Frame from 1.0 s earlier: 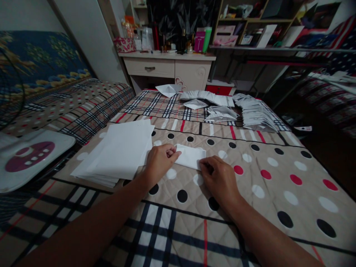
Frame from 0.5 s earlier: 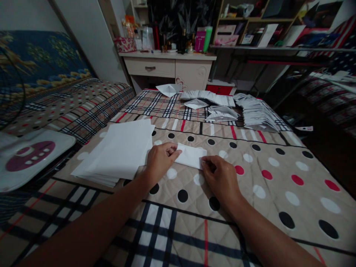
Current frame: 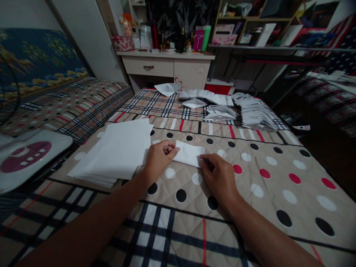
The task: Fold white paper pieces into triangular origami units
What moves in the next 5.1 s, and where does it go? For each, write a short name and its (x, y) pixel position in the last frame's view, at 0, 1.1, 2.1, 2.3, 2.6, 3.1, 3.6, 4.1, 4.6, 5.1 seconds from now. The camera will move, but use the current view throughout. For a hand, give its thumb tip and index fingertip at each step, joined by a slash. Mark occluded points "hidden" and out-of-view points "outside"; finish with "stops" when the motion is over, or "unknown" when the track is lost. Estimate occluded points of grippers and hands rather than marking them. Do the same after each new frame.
folded white paper sheet: (189, 154) (187, 165) (188, 164) (188, 164) (191, 166) (189, 166) (192, 166) (191, 164) (187, 160) (186, 159)
left hand: (178, 149)/(176, 149) (180, 155)/(178, 158) (179, 154)/(177, 156) (179, 155)/(176, 149) (185, 159)/(191, 159) (193, 173)/(198, 158) (197, 183)/(198, 154) (192, 172)/(189, 144) (185, 153)/(179, 149) (183, 154)/(179, 151)
right hand: (203, 161)/(200, 158) (203, 170)/(198, 169) (203, 170)/(199, 168) (203, 170)/(199, 171) (203, 170)/(199, 172) (200, 170)/(201, 161) (201, 164)/(205, 150) (193, 159)/(202, 163) (200, 152)/(200, 159) (198, 156)/(198, 156)

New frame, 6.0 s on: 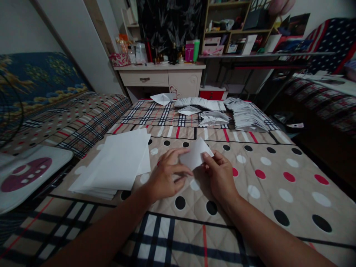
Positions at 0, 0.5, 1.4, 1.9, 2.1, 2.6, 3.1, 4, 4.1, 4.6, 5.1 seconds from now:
folded white paper sheet: (195, 154) (194, 182) (192, 179) (192, 182) (191, 182) (193, 182) (193, 183) (193, 197) (194, 204) (183, 159) (183, 158)
left hand: (185, 176)/(192, 177) (182, 162)/(186, 161) (181, 163)/(180, 163) (181, 174)/(178, 169) (181, 169)/(177, 170) (179, 166)/(176, 170) (184, 167)/(181, 173) (188, 183)/(184, 182) (189, 194)/(182, 198) (183, 161)/(178, 170) (182, 158)/(177, 168)
right hand: (202, 153)/(203, 155) (200, 164)/(202, 168) (198, 163)/(200, 172) (196, 167)/(199, 175) (195, 167)/(197, 175) (194, 163)/(195, 170) (194, 165)/(198, 176) (187, 172)/(193, 185) (184, 176)/(190, 186) (183, 171)/(183, 172) (186, 164)/(192, 176)

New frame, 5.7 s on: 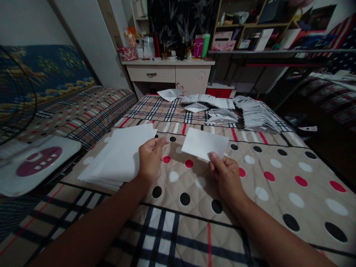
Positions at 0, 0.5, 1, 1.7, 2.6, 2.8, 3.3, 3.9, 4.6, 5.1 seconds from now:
folded white paper sheet: (205, 145) (190, 152) (184, 166) (198, 158) (195, 145) (195, 145) (192, 146) (185, 153) stops
left hand: (168, 140)/(169, 147) (194, 159)/(189, 167) (181, 148)/(176, 154) (186, 157)/(181, 166) (179, 151)/(176, 140) (179, 152)/(177, 140) (179, 151)/(176, 138) (170, 142)/(173, 141) (171, 145)/(171, 142) (177, 150)/(170, 149)
right hand: (210, 153)/(211, 172) (197, 161)/(199, 181) (192, 169)/(206, 187) (202, 158)/(202, 163) (210, 153)/(205, 161) (210, 153)/(205, 161) (205, 157)/(199, 156) (201, 164)/(193, 157) (201, 165)/(193, 157) (209, 162)/(208, 144)

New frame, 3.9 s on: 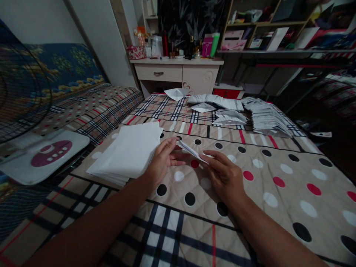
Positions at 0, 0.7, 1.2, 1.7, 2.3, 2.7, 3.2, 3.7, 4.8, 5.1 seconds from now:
folded white paper sheet: (192, 152) (190, 152) (191, 153) (194, 149) (200, 152) (194, 155) (195, 157) (195, 160) (199, 155) (199, 155)
left hand: (177, 140)/(179, 139) (178, 144)/(178, 141) (183, 149)/(176, 148) (187, 150)/(180, 147) (183, 161)/(194, 162) (192, 172)/(196, 177) (189, 178)/(200, 178) (197, 185)/(194, 187) (194, 174)/(195, 174) (194, 175)/(196, 176)
right hand: (208, 165)/(199, 157) (207, 166)/(199, 157) (216, 163)/(216, 145) (203, 171)/(191, 162) (215, 161)/(208, 168) (235, 159)/(229, 148) (209, 161)/(208, 160) (210, 164)/(213, 164) (207, 169)/(210, 173) (206, 170)/(209, 174)

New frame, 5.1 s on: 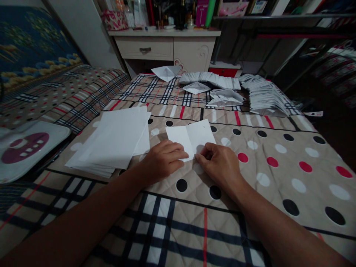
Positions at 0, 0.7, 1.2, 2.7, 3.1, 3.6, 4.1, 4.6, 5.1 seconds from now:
left hand: (185, 161)/(187, 162) (186, 154)/(183, 153) (183, 143)/(182, 139) (185, 142)/(181, 141) (185, 142)/(179, 139) (189, 148)/(184, 146) (193, 153)/(186, 148) (192, 159)/(191, 152) (182, 150)/(188, 148)
right hand: (199, 155)/(202, 158) (200, 155)/(201, 158) (200, 155)/(202, 158) (200, 155)/(202, 159) (200, 156)/(202, 159) (200, 155)/(202, 159) (200, 155)/(202, 159) (223, 144)/(210, 131) (211, 153)/(202, 151)

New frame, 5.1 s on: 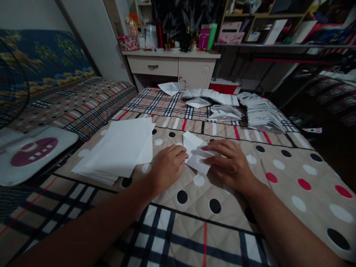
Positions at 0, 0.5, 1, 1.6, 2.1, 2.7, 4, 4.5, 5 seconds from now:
left hand: (183, 161)/(189, 160) (185, 161)/(190, 164) (188, 159)/(189, 162) (187, 160)/(192, 155) (186, 160)/(196, 154) (185, 157)/(192, 156) (188, 159)/(192, 153) (195, 146)/(191, 140) (195, 149)/(193, 129)
right hand: (211, 166)/(203, 163) (202, 165)/(197, 166) (202, 156)/(206, 159) (201, 154)/(206, 157) (201, 154)/(207, 157) (200, 154)/(197, 152) (202, 154)/(198, 151) (202, 154)/(206, 143) (201, 155)/(208, 142)

